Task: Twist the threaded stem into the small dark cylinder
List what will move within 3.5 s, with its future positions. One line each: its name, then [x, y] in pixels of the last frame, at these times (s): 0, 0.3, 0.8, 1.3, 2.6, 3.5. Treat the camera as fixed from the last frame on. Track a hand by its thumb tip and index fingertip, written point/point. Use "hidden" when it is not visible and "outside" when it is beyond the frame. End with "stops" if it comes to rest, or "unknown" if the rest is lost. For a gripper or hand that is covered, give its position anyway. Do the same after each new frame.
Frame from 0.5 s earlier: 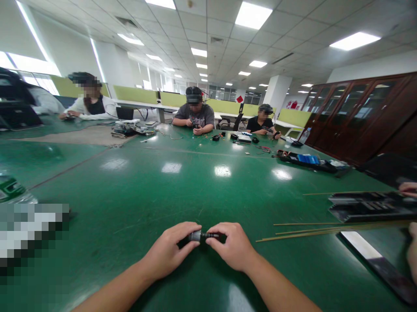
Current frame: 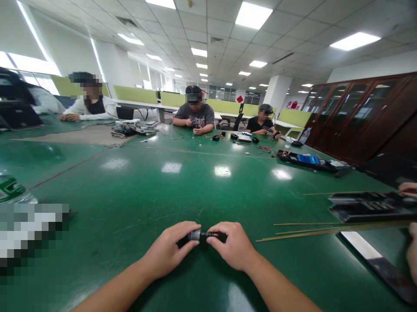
right hand: [210, 239]/[208, 237] [210, 238]/[208, 236] [211, 237]/[209, 236] [212, 236]/[209, 235] [214, 234]/[211, 232] [215, 232]/[212, 231]

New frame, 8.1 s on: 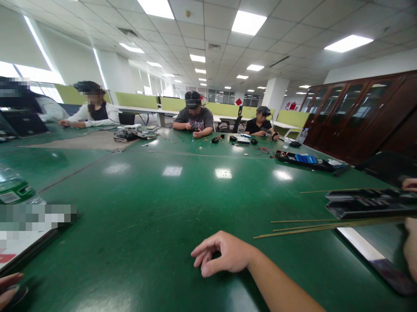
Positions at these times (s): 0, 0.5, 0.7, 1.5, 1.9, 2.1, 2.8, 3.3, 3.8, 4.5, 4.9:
small dark cylinder with silver collar: hidden hidden [134, 208] [189, 233] [191, 234] [191, 236] stops
dark threaded stem: hidden hidden [125, 198] [203, 232] [206, 233] stops
right hand: [205, 280]/[192, 257] [204, 283]/[193, 258] [206, 284]/[193, 258] [203, 246]/[202, 227] [205, 242]/[202, 232] [204, 241]/[202, 235] [202, 240]/[199, 238] stops

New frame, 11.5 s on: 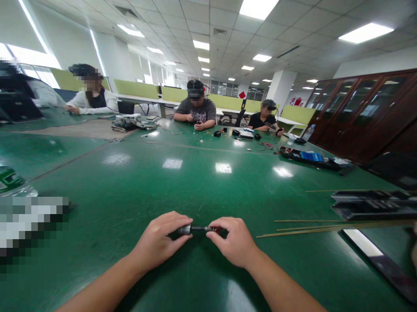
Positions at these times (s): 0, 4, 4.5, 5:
right hand: [210, 233]/[208, 232] [206, 240]/[196, 249] [203, 249]/[196, 233] [202, 247]/[200, 221]

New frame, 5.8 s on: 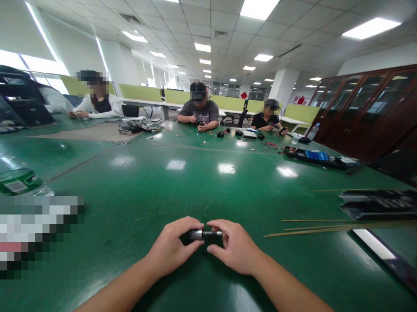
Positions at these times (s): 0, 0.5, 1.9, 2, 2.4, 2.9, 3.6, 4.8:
right hand: [212, 250]/[208, 226] [213, 246]/[209, 238] stops

